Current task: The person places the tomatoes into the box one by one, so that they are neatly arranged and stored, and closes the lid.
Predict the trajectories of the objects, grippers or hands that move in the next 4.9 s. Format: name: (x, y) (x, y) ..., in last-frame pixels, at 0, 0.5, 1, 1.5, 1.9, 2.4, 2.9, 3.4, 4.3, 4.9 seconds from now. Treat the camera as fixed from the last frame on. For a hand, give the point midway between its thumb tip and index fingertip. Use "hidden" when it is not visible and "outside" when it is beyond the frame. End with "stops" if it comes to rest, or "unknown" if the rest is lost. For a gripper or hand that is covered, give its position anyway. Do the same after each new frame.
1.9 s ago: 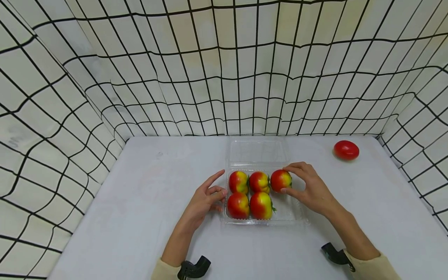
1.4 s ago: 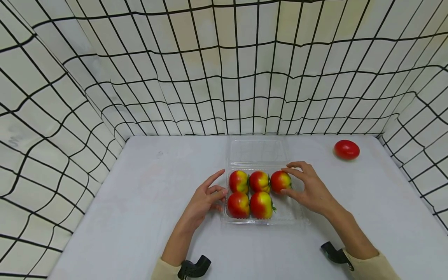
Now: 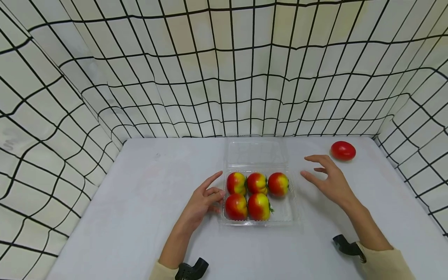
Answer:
red and yellow tomato: (343, 151) (343, 151) (343, 151) (343, 149) (342, 151) (342, 151) (341, 152) (341, 152) (326, 158) (319, 165)
right hand: (294, 165) (312, 156) (319, 153) (330, 151) (335, 150) (337, 152) (337, 152) (337, 154) (321, 157) (312, 163)

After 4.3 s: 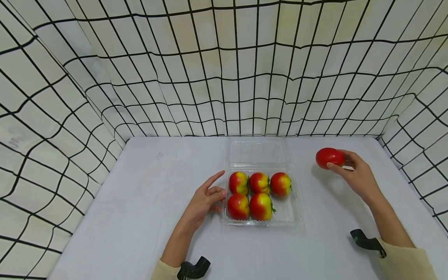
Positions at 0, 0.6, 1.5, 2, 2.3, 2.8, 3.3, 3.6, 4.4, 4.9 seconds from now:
red and yellow tomato: (330, 158) (323, 165) (312, 172) (306, 179) (304, 183) (301, 185) (300, 185) (298, 185) (293, 199) (290, 205)
right hand: (324, 157) (315, 163) (301, 169) (294, 176) (292, 179) (289, 182) (291, 181) (290, 182) (283, 195) (279, 205)

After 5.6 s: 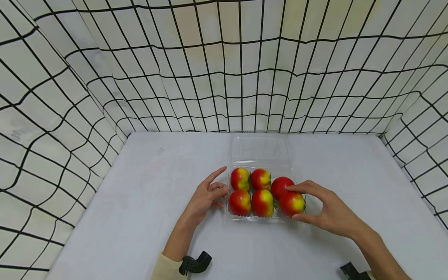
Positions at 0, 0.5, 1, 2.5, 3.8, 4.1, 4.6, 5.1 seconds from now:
red and yellow tomato: (282, 187) (282, 187) (282, 187) (283, 181) (285, 180) stops
right hand: (279, 203) (278, 205) (277, 203) (280, 180) (279, 181) (277, 179) (278, 179) (273, 178)

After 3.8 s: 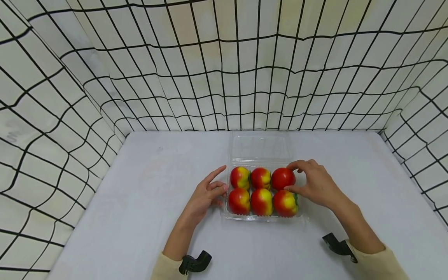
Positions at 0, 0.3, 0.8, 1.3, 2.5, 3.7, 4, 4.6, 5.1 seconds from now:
left hand: (219, 176) (219, 176) (218, 176) (219, 175) (219, 176) (218, 170) (219, 164) (219, 162) (218, 158)
right hand: (278, 179) (276, 177) (277, 177) (272, 177) (273, 178) (287, 154) (287, 155) (287, 152) (286, 149)

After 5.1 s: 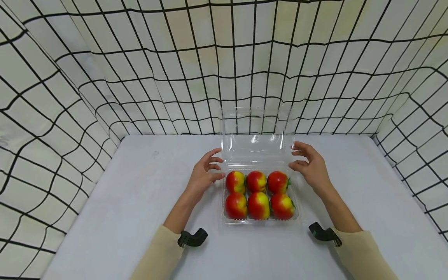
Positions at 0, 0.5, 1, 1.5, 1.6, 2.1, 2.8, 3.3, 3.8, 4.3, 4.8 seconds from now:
red and yellow tomato: (277, 182) (277, 182) (277, 182) (276, 177) (274, 173) (273, 165) (273, 158) stops
red and yellow tomato: (282, 206) (282, 206) (282, 206) (280, 201) (278, 196) (275, 185) (276, 177) stops
clear plastic box with hinged lid: (259, 176) (259, 176) (258, 178) (257, 176) (257, 174) (256, 169) stops
left hand: (215, 161) (212, 146) (208, 135) (210, 141) (209, 142) (209, 148) (211, 164) (214, 174) (214, 179) stops
right hand: (282, 153) (283, 144) (285, 144) (293, 140) (294, 142) (291, 153) (287, 166) (285, 171) (281, 175) stops

